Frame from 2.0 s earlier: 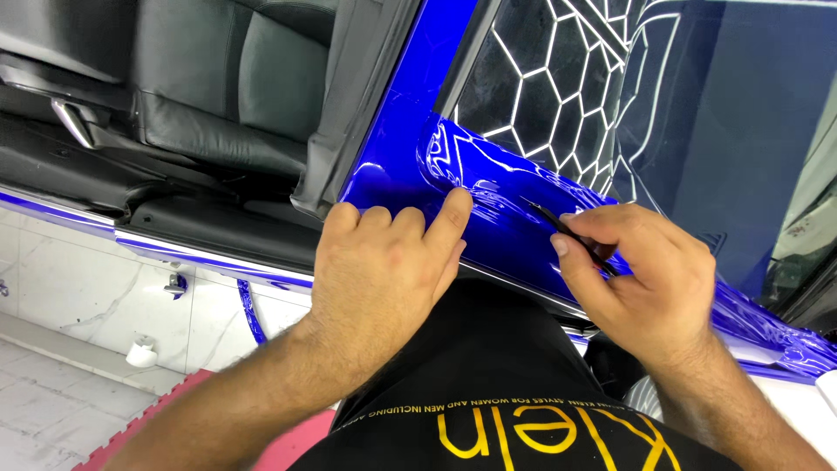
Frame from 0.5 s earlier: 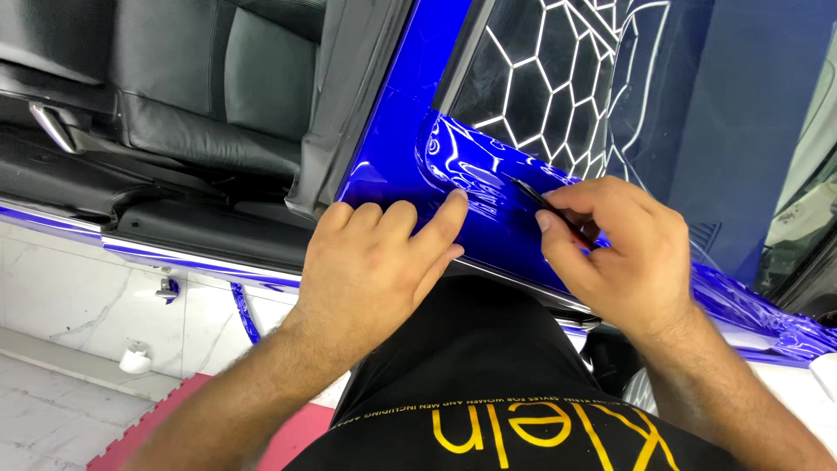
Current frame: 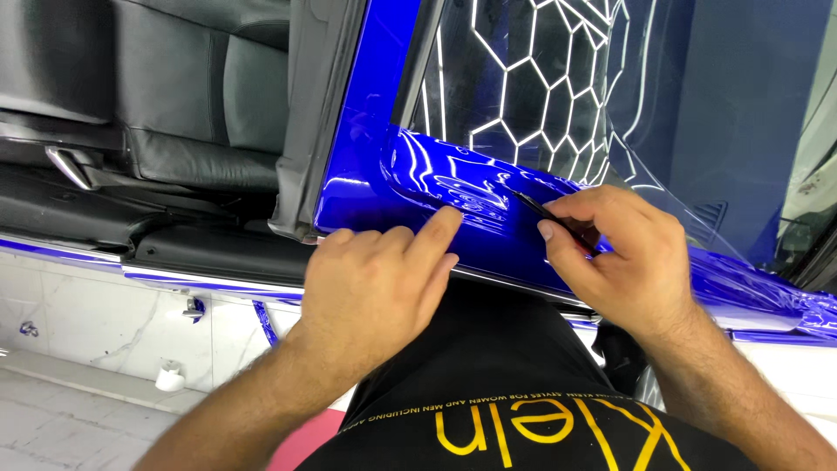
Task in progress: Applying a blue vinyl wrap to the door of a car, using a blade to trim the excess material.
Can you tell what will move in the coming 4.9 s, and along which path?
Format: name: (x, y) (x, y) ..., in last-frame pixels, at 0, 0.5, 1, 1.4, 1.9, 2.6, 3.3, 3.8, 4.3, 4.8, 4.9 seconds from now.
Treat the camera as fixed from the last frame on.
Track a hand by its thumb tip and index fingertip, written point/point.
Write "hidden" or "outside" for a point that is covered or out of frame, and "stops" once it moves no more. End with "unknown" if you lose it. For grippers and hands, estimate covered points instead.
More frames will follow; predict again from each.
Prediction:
black craft knife: (555, 220) (552, 229) (467, 222) (463, 220) (446, 124) (432, 156) (479, 223) (490, 295) (507, 298) (550, 194) (522, 220)
strip of excess blue vinyl: (510, 179) (510, 179) (510, 179) (510, 179) (510, 179) (510, 179) (452, 208) (483, 230) (490, 237) (486, 182) (493, 178)
left hand: (445, 253)/(445, 212) (448, 258)/(427, 212) (442, 213)/(393, 171) (441, 217)/(392, 172) (396, 221)/(356, 164) (392, 228)/(349, 160) (380, 197)/(394, 206) (379, 233)/(402, 238) (398, 257)/(408, 258) (422, 172)/(405, 171) (424, 172)/(409, 167)
right hand: (547, 224)/(552, 216) (539, 231)/(546, 222) (478, 226)/(482, 224) (475, 225)/(478, 221) (476, 130)/(455, 118) (429, 170)/(413, 58) (462, 194)/(450, 185) (446, 245)/(449, 244) (465, 249)/(463, 248) (522, 227)/(540, 186) (532, 232)/(528, 207)

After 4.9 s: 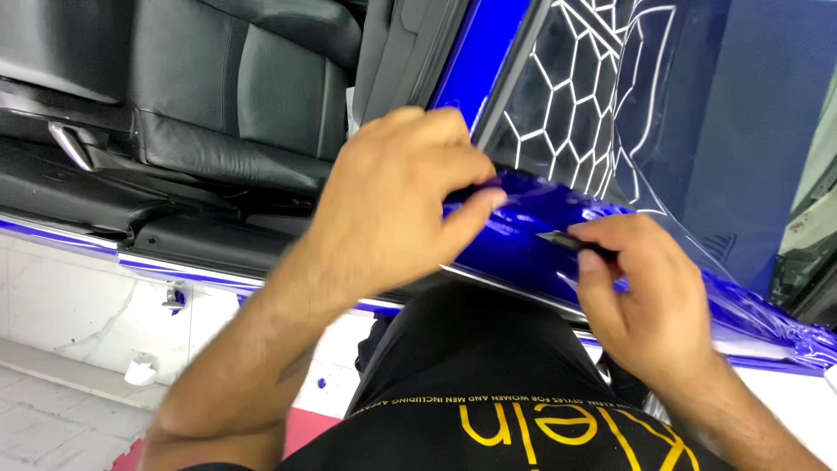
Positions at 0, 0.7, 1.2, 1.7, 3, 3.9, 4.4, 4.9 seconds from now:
black craft knife: (578, 245) (535, 234) (535, 235) (534, 235) (528, 228) (567, 250) (651, 206) (669, 309)
strip of excess blue vinyl: (549, 200) (554, 178) (556, 180) (554, 183) (565, 197) (579, 212) (581, 217) (621, 242)
left hand: (502, 193)/(483, 185) (529, 176)/(484, 156) (532, 177)/(495, 153) (536, 178)/(497, 154) (528, 177)/(487, 164) (535, 181)/(506, 178) (550, 159)/(577, 140) (485, 127)/(529, 159)
right hand: (588, 257)/(584, 232) (532, 234)/(534, 226) (529, 234)/(533, 226) (531, 234)/(533, 226) (539, 237)/(541, 232) (562, 246)/(564, 241) (625, 219)/(636, 202) (664, 328)/(662, 305)

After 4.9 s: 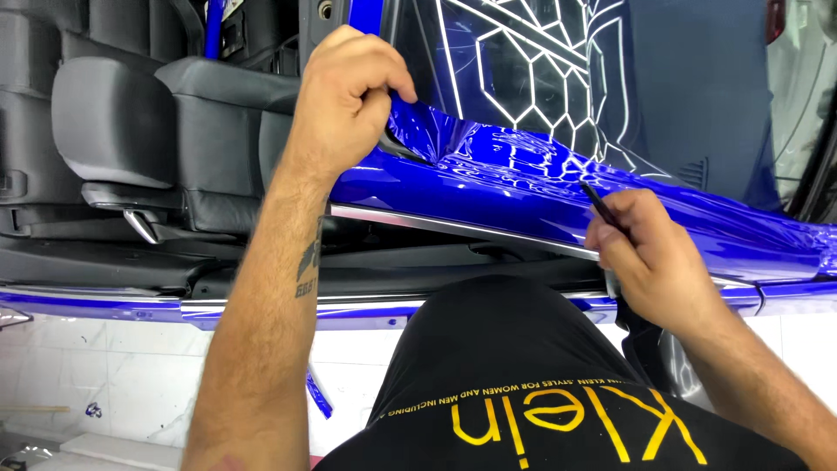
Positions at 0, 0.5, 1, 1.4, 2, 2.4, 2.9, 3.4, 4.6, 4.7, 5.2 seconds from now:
black craft knife: (603, 211) (588, 203) (646, 263) (575, 167) (498, 180) (490, 184) (483, 182) (479, 179) (546, 184) (564, 181) (509, 123)
strip of excess blue vinyl: (510, 149) (507, 158) (513, 144) (513, 144) (513, 144) (522, 149) (516, 149) (517, 146) (531, 147) (521, 148) (479, 137)
left hand: (374, 88)/(411, 101) (409, 106)/(409, 111) (458, 194)/(444, 163) (452, 186)/(461, 155) (445, 156)/(413, 96) (459, 135)/(437, 122) (459, 133)/(434, 120) (458, 130)/(430, 122) (487, 123)/(472, 114) (495, 123)/(485, 108) (465, 144)/(457, 155)
right hand: (602, 228)/(598, 211) (597, 238)/(590, 226) (650, 301)/(646, 270) (589, 190)/(598, 175) (521, 198)/(507, 179) (520, 202)/(505, 184) (513, 200)/(498, 179) (513, 191)/(498, 179) (558, 196)/(543, 175) (568, 190)/(554, 174) (484, 143)/(475, 118)

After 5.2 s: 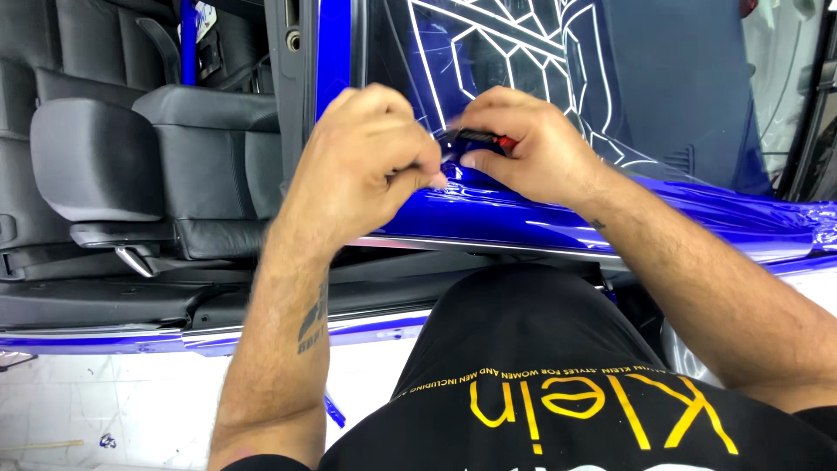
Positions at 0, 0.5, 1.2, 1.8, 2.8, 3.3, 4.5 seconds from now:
black craft knife: (484, 137) (492, 160) (516, 203) (492, 204) (497, 203) (511, 201) (549, 209)
strip of excess blue vinyl: (455, 154) (449, 154) (504, 167) (503, 166) (500, 163) (508, 166) (524, 169)
left hand: (440, 167)/(433, 180) (457, 200)/(444, 124) (457, 181)/(438, 156) (460, 180)/(437, 156) (453, 175)/(427, 163) (453, 164)/(436, 149) (454, 149)/(431, 131)
right hand: (461, 158)/(450, 135) (479, 173)/(474, 113) (516, 209)/(520, 199) (503, 209)/(509, 211) (514, 200)/(522, 207) (526, 203)/(531, 209) (563, 208)/(569, 218)

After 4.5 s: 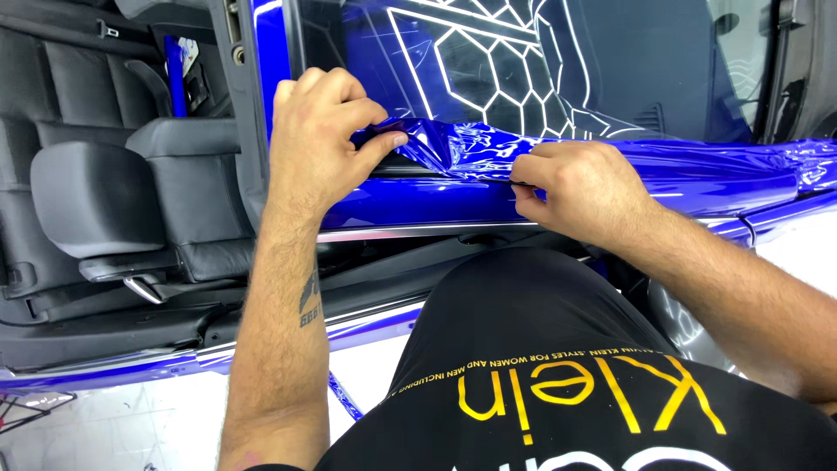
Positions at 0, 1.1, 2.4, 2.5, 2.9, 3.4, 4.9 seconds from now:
black craft knife: (513, 183) (528, 180) (519, 183) (519, 183) (514, 178) (546, 179) (650, 173)
strip of excess blue vinyl: (477, 147) (508, 147) (516, 149) (514, 150) (516, 150) (521, 150) (600, 127)
left hand: (408, 137)/(382, 123) (438, 101)/(430, 100) (497, 166)/(495, 150) (496, 166)/(495, 151) (497, 163)/(494, 152) (494, 158)/(491, 150) (603, 31)/(592, 47)
right hand: (526, 180)/(534, 190) (545, 178)/(550, 187) (531, 179)/(530, 182) (532, 178)/(531, 183) (529, 176)/(539, 189) (560, 171)/(572, 185) (656, 173)/(658, 173)

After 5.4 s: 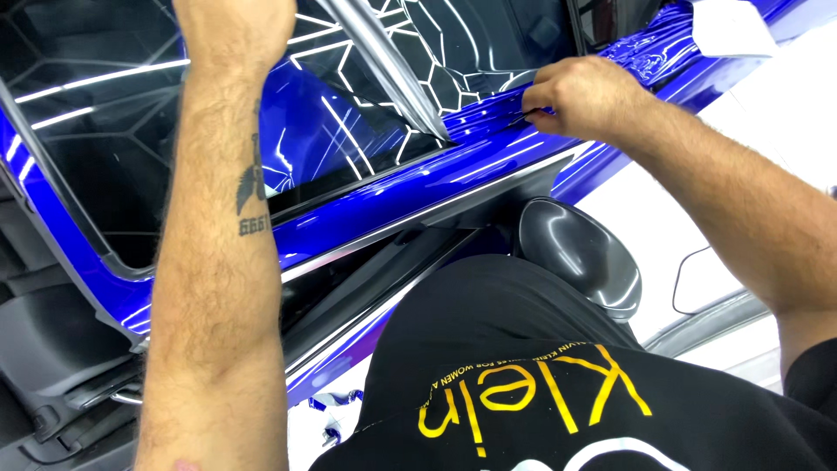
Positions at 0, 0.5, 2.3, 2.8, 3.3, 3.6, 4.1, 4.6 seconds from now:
black craft knife: (531, 113) (573, 90) hidden outside (589, 203) outside outside outside
strip of excess blue vinyl: (388, 125) (411, 114) (395, 124) (322, 250) (212, 438) outside outside outside
right hand: (531, 118)/(528, 109) (574, 100)/(564, 84) unknown

